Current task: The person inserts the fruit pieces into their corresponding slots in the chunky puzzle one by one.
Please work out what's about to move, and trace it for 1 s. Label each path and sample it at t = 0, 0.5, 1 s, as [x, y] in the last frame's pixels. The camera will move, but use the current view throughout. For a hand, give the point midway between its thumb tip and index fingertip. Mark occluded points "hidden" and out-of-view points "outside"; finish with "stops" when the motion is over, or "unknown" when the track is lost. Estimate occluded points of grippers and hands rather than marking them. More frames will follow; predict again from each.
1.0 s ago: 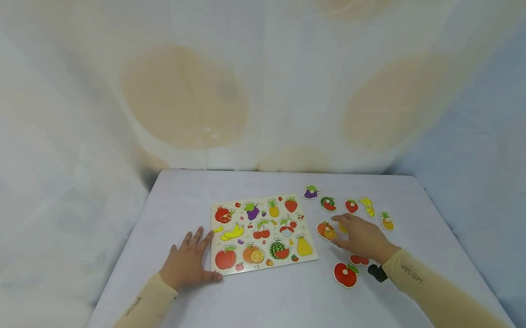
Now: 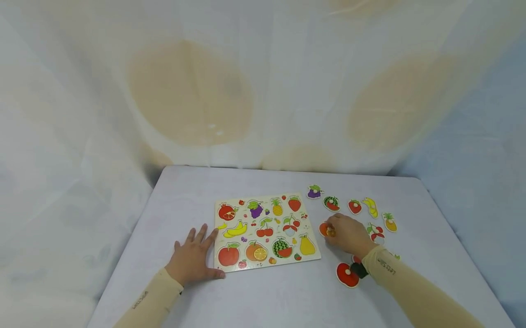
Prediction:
right hand: [326, 233] [326, 231] [315, 230]

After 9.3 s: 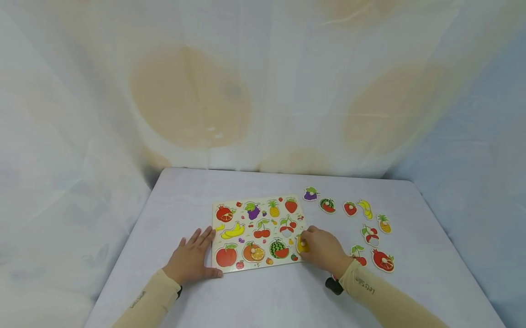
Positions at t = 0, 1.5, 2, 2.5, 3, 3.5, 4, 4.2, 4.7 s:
right hand: [302, 249] [316, 241] [356, 234] [370, 238] stops

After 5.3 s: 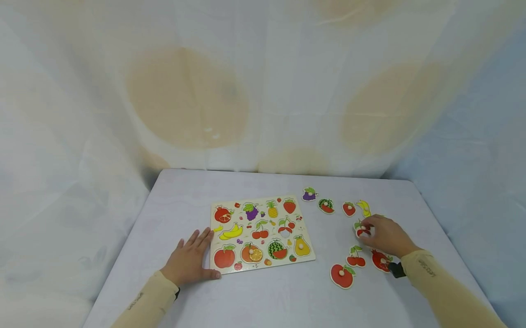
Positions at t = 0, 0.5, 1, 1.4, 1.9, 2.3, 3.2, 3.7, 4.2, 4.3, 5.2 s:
red and white lychee puzzle piece: [362, 230] [337, 224] [308, 225] [287, 226] stops
right hand: [361, 234] [337, 228] [308, 229] [290, 230] [286, 229] [287, 230] [286, 230] [286, 230] [297, 226] [301, 224] [327, 207]

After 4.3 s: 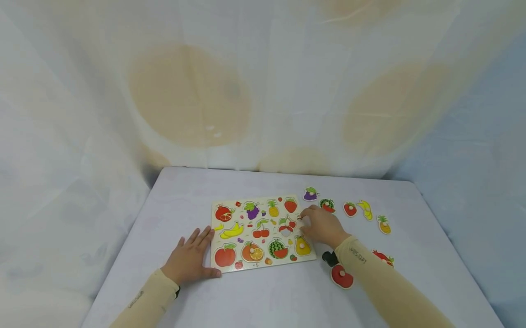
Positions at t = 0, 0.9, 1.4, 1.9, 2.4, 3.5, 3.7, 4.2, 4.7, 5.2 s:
watermelon puzzle piece: [327, 205] [327, 204] [327, 205] [327, 205] [326, 208] [324, 214] [321, 216] [311, 220] [295, 232] [283, 246]
right hand: [302, 224] [328, 207] [328, 207] [328, 208] [327, 210] [322, 216] [319, 218] [309, 224] [294, 237] [282, 249]

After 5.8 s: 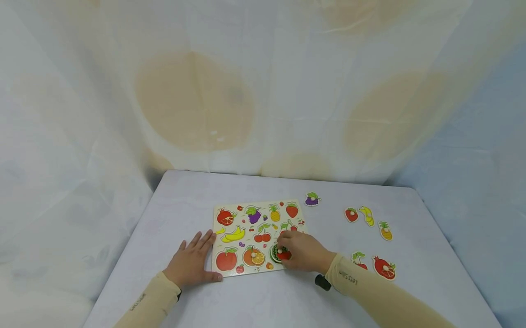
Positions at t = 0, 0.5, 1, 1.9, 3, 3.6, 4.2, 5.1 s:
red apple puzzle piece: [343, 282] [343, 282] [343, 282] [343, 282] [343, 282] [343, 282] [340, 279] [335, 271]
right hand: [280, 257] [279, 258] [278, 258] [279, 254] [338, 272] [341, 287] [339, 286] [334, 276]

